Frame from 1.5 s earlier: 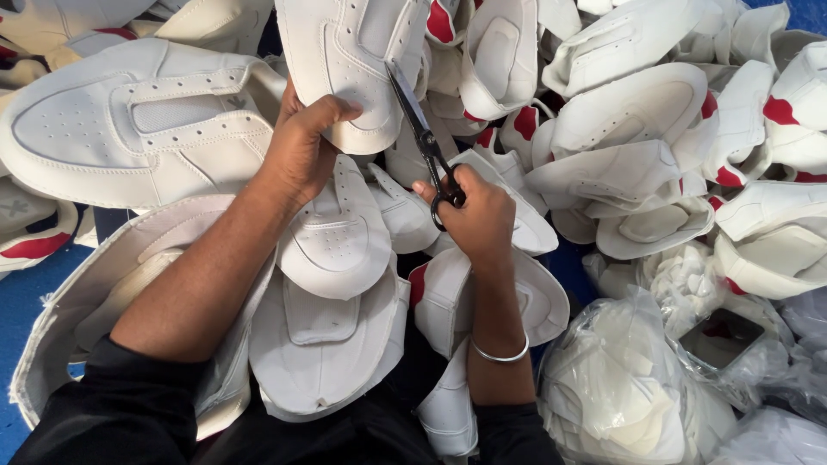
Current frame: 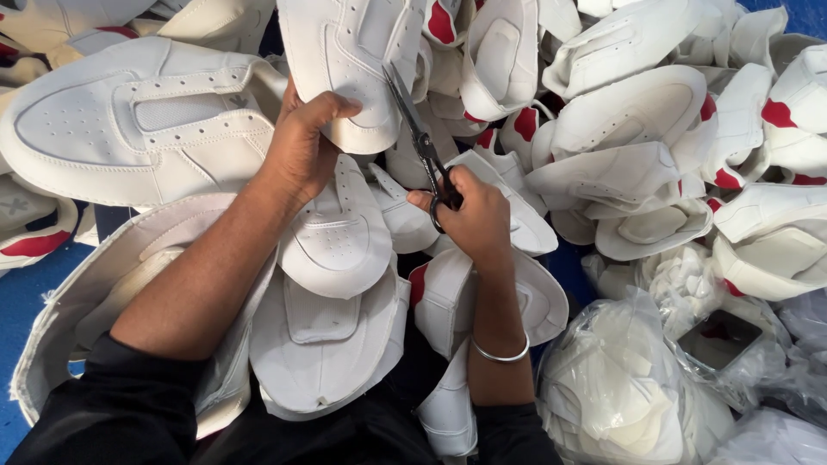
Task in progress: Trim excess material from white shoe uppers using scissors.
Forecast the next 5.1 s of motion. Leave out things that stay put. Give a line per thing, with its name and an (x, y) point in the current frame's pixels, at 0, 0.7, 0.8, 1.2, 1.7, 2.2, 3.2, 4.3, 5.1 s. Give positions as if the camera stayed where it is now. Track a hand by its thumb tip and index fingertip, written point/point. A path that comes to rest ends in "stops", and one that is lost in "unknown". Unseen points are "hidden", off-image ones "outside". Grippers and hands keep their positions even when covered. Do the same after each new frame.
black metal scissors: (424, 143) (424, 142) (424, 141) (423, 145) (421, 150) (421, 150) (473, 143) (453, 138) (460, 139)
white shoe upper with red heel: (354, 52) (355, 55) (358, 55) (356, 55) (365, 58) (366, 59) (403, 71) (435, 61) (431, 56)
left hand: (350, 109)/(341, 57) (349, 111)/(341, 60) (348, 112)/(343, 59) (345, 113)/(340, 59) (350, 114)/(344, 63) (349, 114)/(345, 61) (372, 150)/(382, 92) (373, 151)/(404, 77) (362, 151)/(412, 90)
right hand: (408, 196)/(451, 200) (411, 193)/(451, 201) (412, 191)/(453, 199) (417, 193)/(457, 208) (405, 201)/(453, 201) (406, 208)/(454, 207) (435, 184)/(469, 189) (426, 184)/(467, 198) (431, 186)/(476, 204)

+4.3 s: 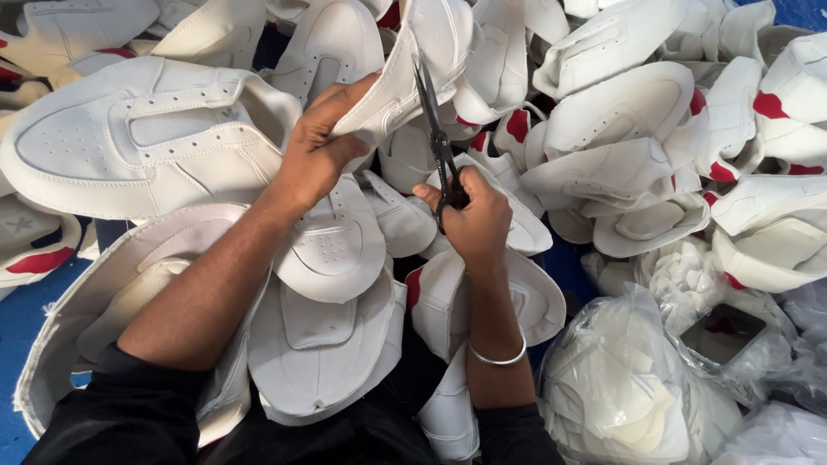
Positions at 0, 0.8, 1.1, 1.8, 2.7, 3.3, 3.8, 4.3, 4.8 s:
black metal scissors: (439, 139) (446, 140) (445, 142) (451, 140) (459, 137) (542, 149) (545, 148) (535, 148) (546, 154)
white shoe upper with red heel: (416, 65) (411, 60) (412, 61) (418, 78) (424, 84) (446, 124) (443, 121) (427, 130) (438, 121)
left hand: (360, 155)/(386, 82) (349, 155)/(393, 94) (342, 150)/(392, 93) (344, 156)/(394, 98) (347, 153)/(396, 108) (428, 232)/(442, 211) (389, 163)/(422, 143) (370, 165)/(386, 161) (380, 158)/(383, 150)
right hand: (414, 185)/(457, 198) (420, 188)/(465, 203) (415, 193)/(460, 198) (420, 185)/(464, 193) (430, 184)/(472, 197) (472, 179)/(471, 150) (457, 187)/(469, 156) (450, 193)/(464, 158) (457, 187)/(470, 155)

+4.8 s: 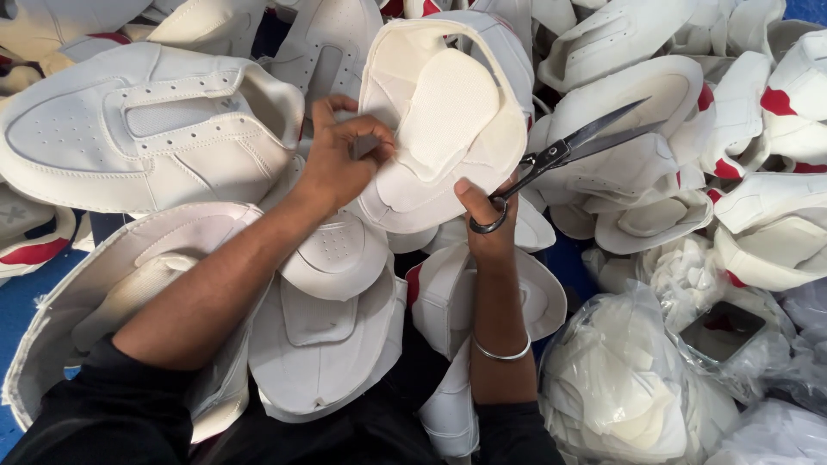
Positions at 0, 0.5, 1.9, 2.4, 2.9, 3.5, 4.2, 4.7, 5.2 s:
black metal scissors: (554, 155) (498, 134) (419, 173) (448, 158) (481, 137) (538, 149) (579, 167) (568, 156) (675, 221)
white shoe upper with red heel: (446, 119) (390, 73) (393, 61) (393, 63) (401, 70) (453, 96) (485, 94) (454, 115) (786, 41)
left hand: (386, 155)/(390, 147) (358, 131)/(362, 119) (365, 106)/(361, 112) (359, 100)/(355, 108) (366, 105)/(364, 113) (407, 165)/(405, 163) (405, 133)/(394, 107) (359, 96)/(382, 95) (342, 89)/(350, 91)
right hand: (464, 186)/(477, 155) (492, 174)/(460, 191) (470, 213)/(440, 245) (475, 223)/(446, 238) (433, 179)/(465, 184) (463, 172)/(472, 157) (493, 167)/(512, 147) (485, 173)/(497, 163) (686, 211)/(682, 173)

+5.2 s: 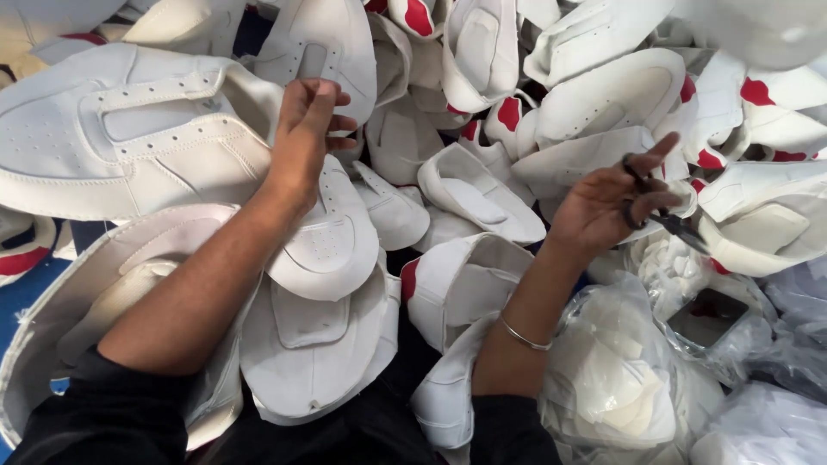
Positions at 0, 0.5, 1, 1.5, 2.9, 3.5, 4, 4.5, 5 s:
black metal scissors: (662, 211) (508, 98) (466, 108) (663, 44) outside (603, 138) (557, 145) (425, 101) (405, 136)
white shoe upper with red heel: hidden hidden hidden hidden (370, 20) (443, 105) (425, 89) (285, 27) (264, 33)
white shoe upper: hidden hidden hidden hidden outside (445, 77) stops
left hand: (324, 87)/(333, 90) (350, 111)/(349, 105) (367, 117)/(364, 113) (375, 125)/(373, 123) (358, 138)/(361, 114) (406, 181)/(391, 148) (394, 167)/(381, 79) (225, 53)/(252, 25) (181, 56)/(231, 19)
right hand: (673, 200)/(667, 162) (467, 145)/(478, 146) (453, 154)/(469, 152) (618, 75)/(662, 84) outside/(572, 16) (533, 104)/(532, 122) (466, 148)/(484, 162) (483, 160)/(420, 194) (439, 188)/(390, 218)

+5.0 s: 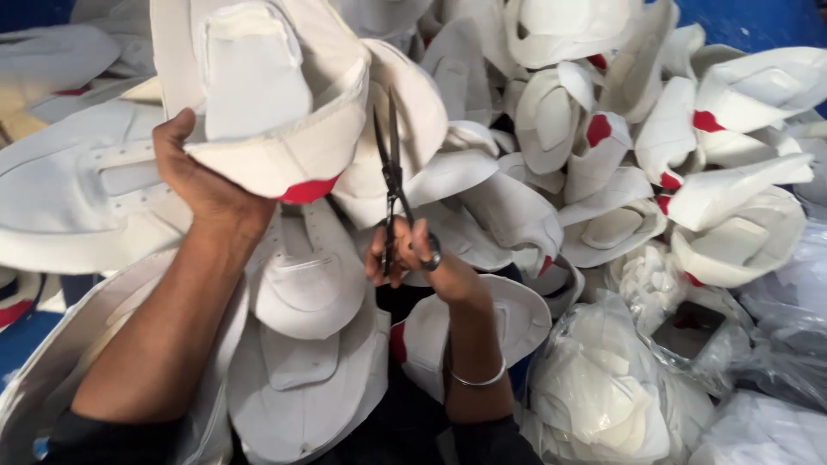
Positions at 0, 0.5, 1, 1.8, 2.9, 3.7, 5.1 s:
black metal scissors: (392, 176) (392, 184) (403, 160) (400, 183) (388, 210) (399, 231) (515, 183)
white shoe upper with red heel: (258, 90) (268, 76) (290, 97) (290, 95) (311, 163) (320, 154) (417, 131)
left hand: (183, 116)/(228, 80) (197, 120)/(235, 75) (213, 125)/(256, 91) (209, 123)/(257, 95) (248, 148)/(318, 131) (254, 148)/(303, 134) (301, 128)/(351, 135)
right hand: (425, 222)/(382, 252) (457, 222)/(395, 264) (455, 214)/(418, 238) (462, 250)/(386, 261) (451, 249)/(382, 279) (450, 248)/(380, 277) (426, 213)/(433, 170)

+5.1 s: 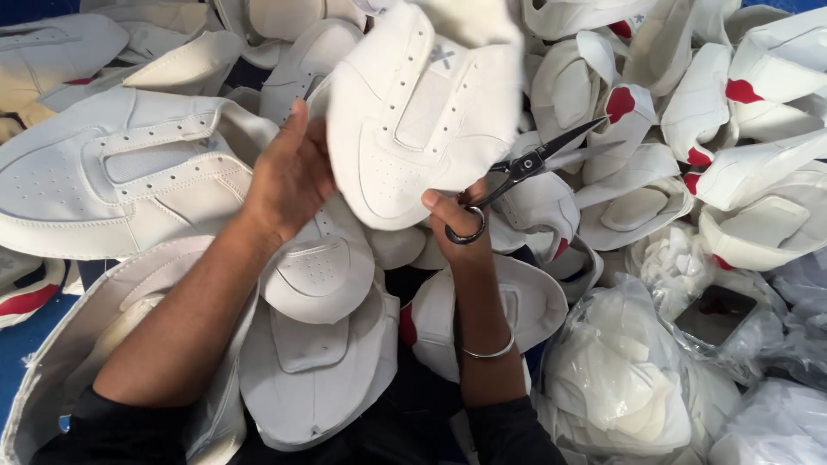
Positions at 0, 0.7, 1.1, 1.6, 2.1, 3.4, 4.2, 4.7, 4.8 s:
black metal scissors: (527, 164) (413, 141) (384, 155) (397, 155) (379, 159) (505, 168) (487, 143) (402, 164) (374, 170)
white shoe upper with red heel: (424, 110) (300, 70) (290, 67) (296, 71) (314, 81) (442, 112) (394, 126) (311, 73) (302, 71)
left hand: (302, 107)/(355, 115) (309, 118)/(288, 76) (300, 115)/(282, 82) (300, 114)/(285, 80) (315, 123)/(309, 99) (380, 168)/(376, 138) (353, 149)/(350, 149) (286, 101)/(284, 107) (284, 100)/(283, 108)
right hand: (434, 196)/(442, 151) (395, 185)/(413, 193) (387, 187)/(413, 182) (379, 201)/(423, 201) (374, 199)/(417, 197) (429, 204)/(432, 203) (411, 202)/(410, 169) (381, 206)/(405, 208) (370, 209)/(404, 209)

